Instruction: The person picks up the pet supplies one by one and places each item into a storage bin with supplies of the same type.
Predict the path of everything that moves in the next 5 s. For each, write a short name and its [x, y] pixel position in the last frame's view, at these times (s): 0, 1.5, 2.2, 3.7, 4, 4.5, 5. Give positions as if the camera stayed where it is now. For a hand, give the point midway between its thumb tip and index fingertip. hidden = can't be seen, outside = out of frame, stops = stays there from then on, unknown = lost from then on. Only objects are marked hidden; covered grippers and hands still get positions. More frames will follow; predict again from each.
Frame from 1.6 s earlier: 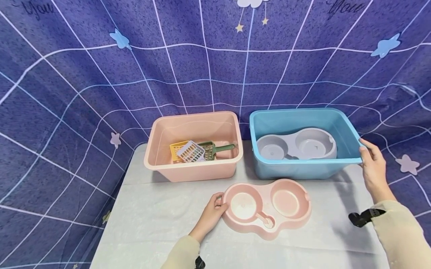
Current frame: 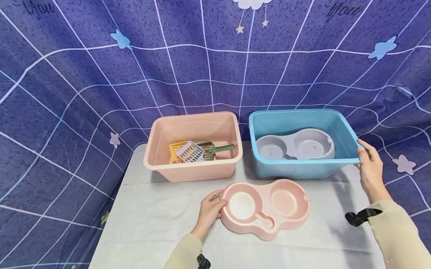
pink double pet bowl: [265, 207] [272, 209] [278, 202] [293, 155] [296, 147] [300, 139] [302, 131]
left hand: [220, 195] [221, 194] [221, 185] [231, 146] [235, 140] [241, 130] [247, 124]

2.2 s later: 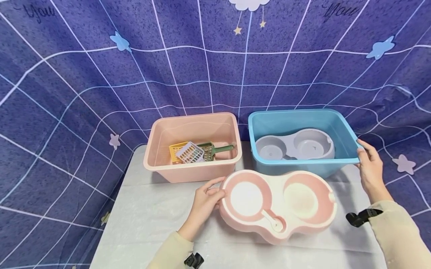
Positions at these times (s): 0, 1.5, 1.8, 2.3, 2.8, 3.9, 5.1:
pink double pet bowl: [277, 203] [292, 155] [295, 147] [299, 139] [301, 131] [305, 129] [301, 135]
left hand: [220, 186] [230, 147] [234, 140] [240, 131] [246, 124] [260, 119] [261, 124]

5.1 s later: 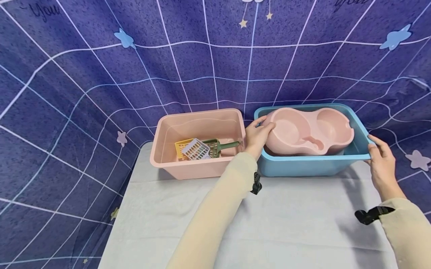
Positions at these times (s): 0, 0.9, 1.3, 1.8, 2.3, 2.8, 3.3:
left hand: [267, 120] [266, 124] [263, 128] [260, 129] [256, 137] [247, 154] [234, 167]
right hand: [364, 140] [364, 140] [364, 139] [365, 139] [366, 140] [368, 139] [374, 147]

